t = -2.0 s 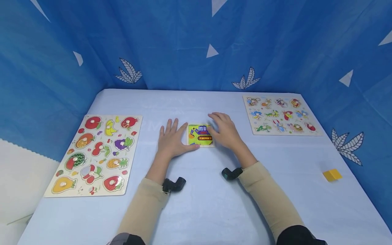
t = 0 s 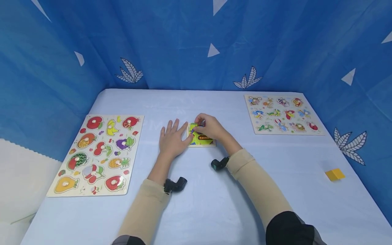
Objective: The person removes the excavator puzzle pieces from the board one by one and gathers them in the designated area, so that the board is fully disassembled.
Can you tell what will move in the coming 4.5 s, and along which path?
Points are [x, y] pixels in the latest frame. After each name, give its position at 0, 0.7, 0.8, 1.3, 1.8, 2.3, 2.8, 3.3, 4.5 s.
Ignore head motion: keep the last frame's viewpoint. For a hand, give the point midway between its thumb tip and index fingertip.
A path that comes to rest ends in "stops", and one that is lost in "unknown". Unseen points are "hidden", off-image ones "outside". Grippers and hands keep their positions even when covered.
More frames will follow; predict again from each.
green corner piece with excavator arm: [194, 127] [210, 119] [216, 118] [222, 117] stops
right hand: [194, 126] [210, 117] [216, 116] [224, 115] [223, 116] [217, 115] [199, 124] [195, 127] [196, 127]

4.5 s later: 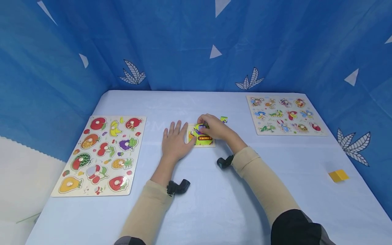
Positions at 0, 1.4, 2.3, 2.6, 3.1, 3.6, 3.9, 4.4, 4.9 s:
green edge piece with cab window: [200, 127] [232, 118] [234, 118] stops
right hand: [198, 128] [233, 118] [235, 118] [235, 118] [225, 117] [212, 123] [207, 126] stops

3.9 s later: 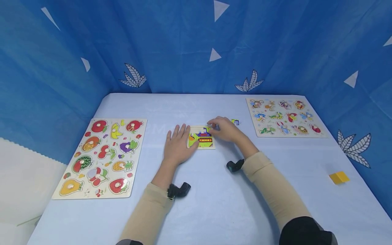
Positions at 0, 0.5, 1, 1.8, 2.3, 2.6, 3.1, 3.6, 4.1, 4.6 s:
green corner piece with purple exhaust: [208, 130] [208, 130] [208, 129] [208, 128] [209, 128] [209, 128] [209, 128] [207, 129] [207, 128] [228, 120]
right hand: [207, 128] [206, 131] [206, 130] [205, 130] [206, 129] [206, 129] [205, 129] [204, 131] [203, 129] [226, 121]

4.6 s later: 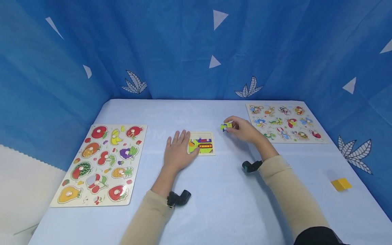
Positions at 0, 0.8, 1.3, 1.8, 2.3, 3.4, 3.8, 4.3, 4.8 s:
green corner piece with purple exhaust: [228, 125] [247, 126] [245, 126] [245, 127] hidden [246, 128] stops
right hand: [226, 126] [246, 127] [245, 128] [243, 126] [222, 133] [208, 143] stops

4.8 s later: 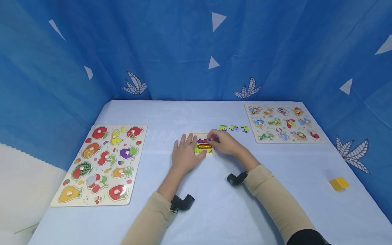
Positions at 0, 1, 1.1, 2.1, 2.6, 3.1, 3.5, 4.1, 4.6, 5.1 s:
purple and red edge piece: [207, 142] [206, 142] [207, 142] [248, 142] stops
right hand: [207, 142] [207, 143] [207, 142] [251, 141] [251, 140] [250, 141] [247, 139] [223, 135] [203, 141] [200, 142]

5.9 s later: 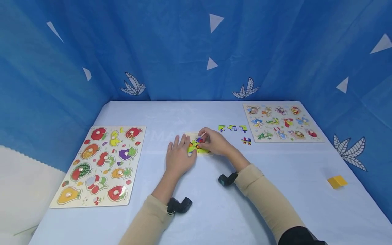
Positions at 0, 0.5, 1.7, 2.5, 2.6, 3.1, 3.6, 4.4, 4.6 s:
purple and red center piece: [200, 141] [205, 139] [236, 137] stops
right hand: [198, 141] [202, 138] [235, 136] [235, 137] [234, 137] [217, 135] [196, 141] [194, 143] [193, 143]

